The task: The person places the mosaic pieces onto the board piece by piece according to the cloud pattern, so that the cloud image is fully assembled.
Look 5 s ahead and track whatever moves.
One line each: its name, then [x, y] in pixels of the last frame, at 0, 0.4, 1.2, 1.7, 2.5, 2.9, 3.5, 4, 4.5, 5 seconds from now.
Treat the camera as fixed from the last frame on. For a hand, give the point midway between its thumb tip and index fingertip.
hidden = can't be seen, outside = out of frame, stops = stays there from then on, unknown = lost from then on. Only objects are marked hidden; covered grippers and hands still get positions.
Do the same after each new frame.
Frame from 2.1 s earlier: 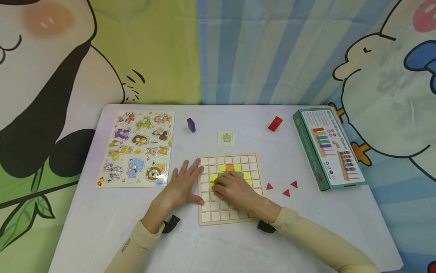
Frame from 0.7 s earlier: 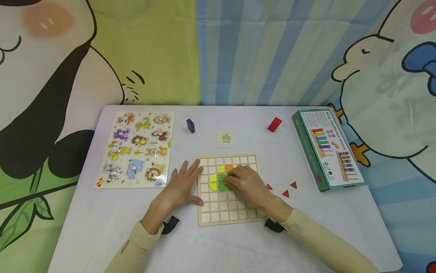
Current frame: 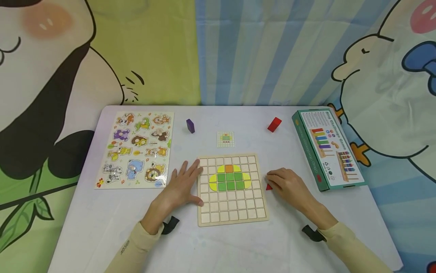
red triangle mosaic piece: [268, 187] [269, 188] [269, 190] [265, 187] [222, 199] stops
right hand: [266, 183] [270, 191] [267, 193] [263, 190] [219, 203] [219, 202] [218, 202] [218, 201] [225, 203] [268, 193]

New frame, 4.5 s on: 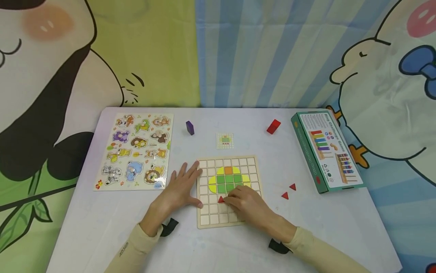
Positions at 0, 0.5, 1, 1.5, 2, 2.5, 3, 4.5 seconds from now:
red triangle mosaic piece: [285, 196] [285, 196] [285, 195] [286, 195] [286, 195] [256, 190] [230, 200] [229, 199]
right hand: [224, 204] [268, 195] [281, 201] [285, 199] [286, 198] [254, 194] [229, 204] [229, 202]

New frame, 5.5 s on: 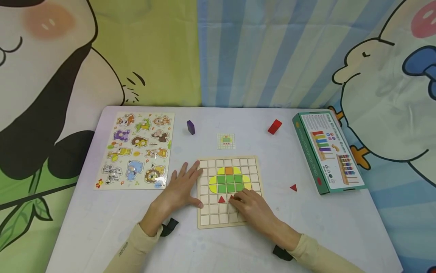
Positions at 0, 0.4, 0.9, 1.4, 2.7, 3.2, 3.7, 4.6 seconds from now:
red triangle mosaic piece: [294, 187] [294, 187] [294, 187] [294, 187] [277, 187] [275, 187] [242, 197] [239, 199]
right hand: [231, 204] [257, 194] [289, 191] [295, 191] [277, 190] [274, 190] [242, 200] [238, 203]

